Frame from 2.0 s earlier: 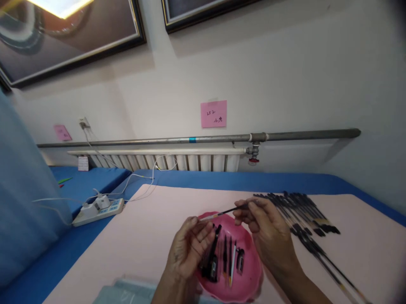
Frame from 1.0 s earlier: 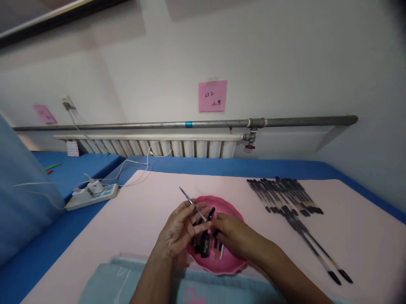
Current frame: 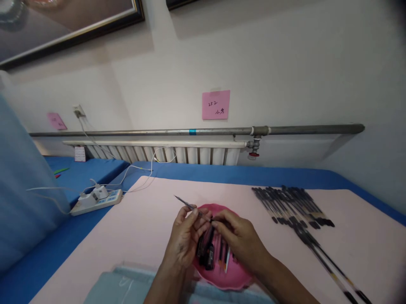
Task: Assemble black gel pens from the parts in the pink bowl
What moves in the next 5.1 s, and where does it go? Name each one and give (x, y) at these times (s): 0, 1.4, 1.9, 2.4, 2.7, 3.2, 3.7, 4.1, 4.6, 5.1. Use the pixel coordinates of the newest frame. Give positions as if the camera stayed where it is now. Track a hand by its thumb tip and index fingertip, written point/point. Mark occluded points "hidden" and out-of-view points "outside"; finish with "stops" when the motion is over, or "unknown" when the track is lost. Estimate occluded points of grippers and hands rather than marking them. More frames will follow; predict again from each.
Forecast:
clear-barrel gel pen: (195, 210) (198, 212) (194, 216) (198, 216) (198, 216) (186, 210) (179, 207) (182, 209) (188, 212) (217, 225)
left hand: (200, 208)/(194, 208) (204, 210)/(198, 210) (199, 209)/(199, 209) (204, 211)/(203, 213) (204, 211)/(202, 213) (192, 206)/(190, 204) (184, 204)/(183, 202) (189, 205)/(187, 203) (196, 208)/(194, 207) (220, 222)/(219, 229)
right hand: (215, 220)/(212, 225) (214, 227)/(213, 233) (239, 230)/(240, 243) (236, 241)/(231, 245) (232, 228)/(232, 239) (236, 226)/(233, 234) (215, 238)/(204, 238) (221, 226)/(212, 224) (220, 223)/(218, 233) (237, 195)/(232, 199)

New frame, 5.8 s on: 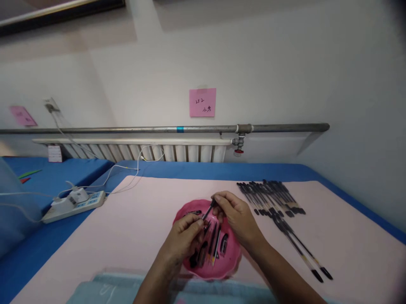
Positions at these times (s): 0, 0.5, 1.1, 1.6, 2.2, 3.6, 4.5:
clear-barrel gel pen: (202, 220) (200, 222) (199, 221) (188, 217) (187, 215) (206, 225) (206, 224)
black rubber pen grip: (214, 202) (210, 202) (203, 205) (192, 202) (191, 200) (212, 214) (210, 212)
left hand: (207, 218)/(203, 226) (204, 214)/(204, 221) (203, 213)/(200, 221) (193, 209)/(192, 216) (192, 209)/(191, 214) (208, 220)/(203, 228) (208, 218)/(207, 226)
right hand: (214, 194)/(212, 200) (207, 200)/(208, 211) (199, 209)/(195, 213) (227, 221)/(224, 229) (215, 250)/(215, 258) (220, 200)/(220, 201) (214, 200)/(211, 193)

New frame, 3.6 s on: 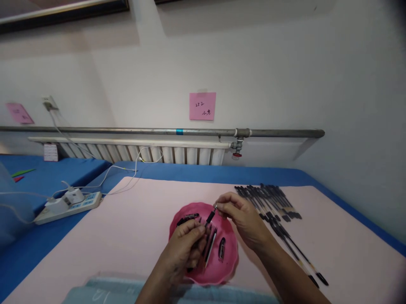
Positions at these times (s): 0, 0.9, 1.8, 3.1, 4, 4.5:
clear-barrel gel pen: (204, 228) (203, 227) (203, 225) (188, 218) (192, 224) (199, 231)
black rubber pen grip: (210, 217) (208, 215) (207, 213) (193, 207) (200, 214) (206, 225)
clear pen cap with black clip: (221, 249) (221, 249) (221, 249) (221, 249) (218, 202) (216, 217)
left hand: (206, 223)/(201, 231) (206, 222)/(205, 230) (206, 220)/(204, 227) (192, 214)/(193, 225) (199, 220)/(192, 231) (200, 230)/(197, 236)
right hand: (218, 204)/(218, 204) (212, 204)/(210, 196) (211, 203)/(206, 199) (216, 236)/(212, 245) (221, 199)/(220, 199) (218, 213)/(216, 214)

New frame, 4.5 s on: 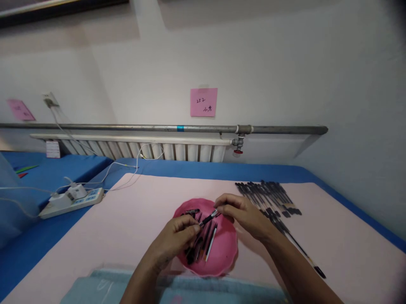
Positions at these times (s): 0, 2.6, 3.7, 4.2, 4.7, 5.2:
clear-barrel gel pen: (200, 225) (296, 240) stops
clear-barrel gel pen: hidden hidden (193, 216) (177, 207) (174, 205) (177, 206)
left hand: (201, 224)/(198, 231) (185, 206)/(187, 209) (193, 224)/(193, 227) (182, 209)/(181, 210) (180, 208)/(177, 207) (184, 212)/(182, 210)
right hand: (219, 208)/(216, 209) outside (219, 213)/(214, 220) (202, 239)/(197, 243) unknown

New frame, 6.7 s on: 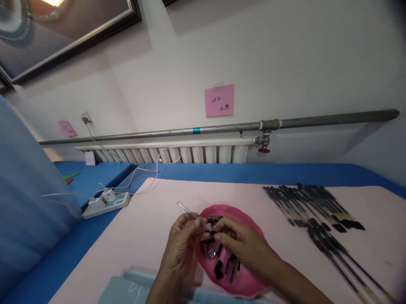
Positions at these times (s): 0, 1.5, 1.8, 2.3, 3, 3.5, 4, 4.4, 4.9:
clear-barrel gel pen: (195, 217) (194, 217) (194, 217) (194, 214) (197, 216) (211, 226) (213, 227) (214, 229) (197, 216)
black ink refill: hidden hidden hidden (221, 244) (221, 239) (253, 195) (249, 198) (228, 212) hidden
left hand: (202, 218)/(199, 218) (205, 218)/(200, 219) (205, 219)/(200, 220) (204, 218)/(201, 218) (199, 222)/(203, 218) (214, 228)/(215, 234) (214, 231)/(217, 236) (217, 231)/(217, 237) (199, 215)/(203, 214)
right hand: (217, 234)/(215, 235) (215, 232)/(217, 240) (216, 233)/(216, 240) (226, 220)/(227, 228) (236, 223)/(226, 224) (254, 190)/(246, 195) (250, 192)/(246, 200) (229, 211)/(226, 215) (224, 238)/(217, 244)

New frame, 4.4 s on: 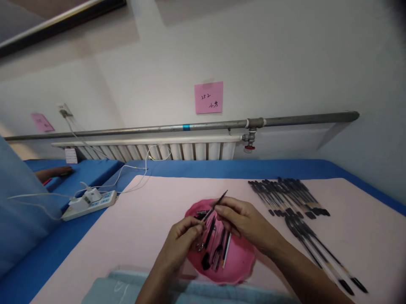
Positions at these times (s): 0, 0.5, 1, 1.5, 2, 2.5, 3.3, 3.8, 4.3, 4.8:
clear-barrel gel pen: (201, 222) (185, 211) (182, 210) (185, 212) (203, 223) (210, 225) (205, 224) (186, 213) (180, 211) (184, 212)
black rubber pen grip: hidden hidden hidden hidden (224, 196) (219, 201) (210, 207) (189, 198) (183, 197) (187, 198)
left hand: (204, 224)/(204, 230) (187, 210)/(191, 209) (184, 209)/(187, 208) (189, 210)/(191, 212) (204, 223)/(206, 227) (210, 225)/(209, 233) (207, 221)/(206, 229) (189, 208)/(192, 212) (182, 207)/(187, 208) (186, 208)/(189, 211)
right hand: (215, 205)/(213, 208) (211, 230)/(204, 237) (206, 256)/(202, 265) (207, 258)/(203, 260) (226, 194)/(225, 190) (221, 200)/(220, 192) (209, 210)/(210, 200) (212, 218)/(210, 222) (206, 254)/(205, 264) (218, 223)/(216, 230)

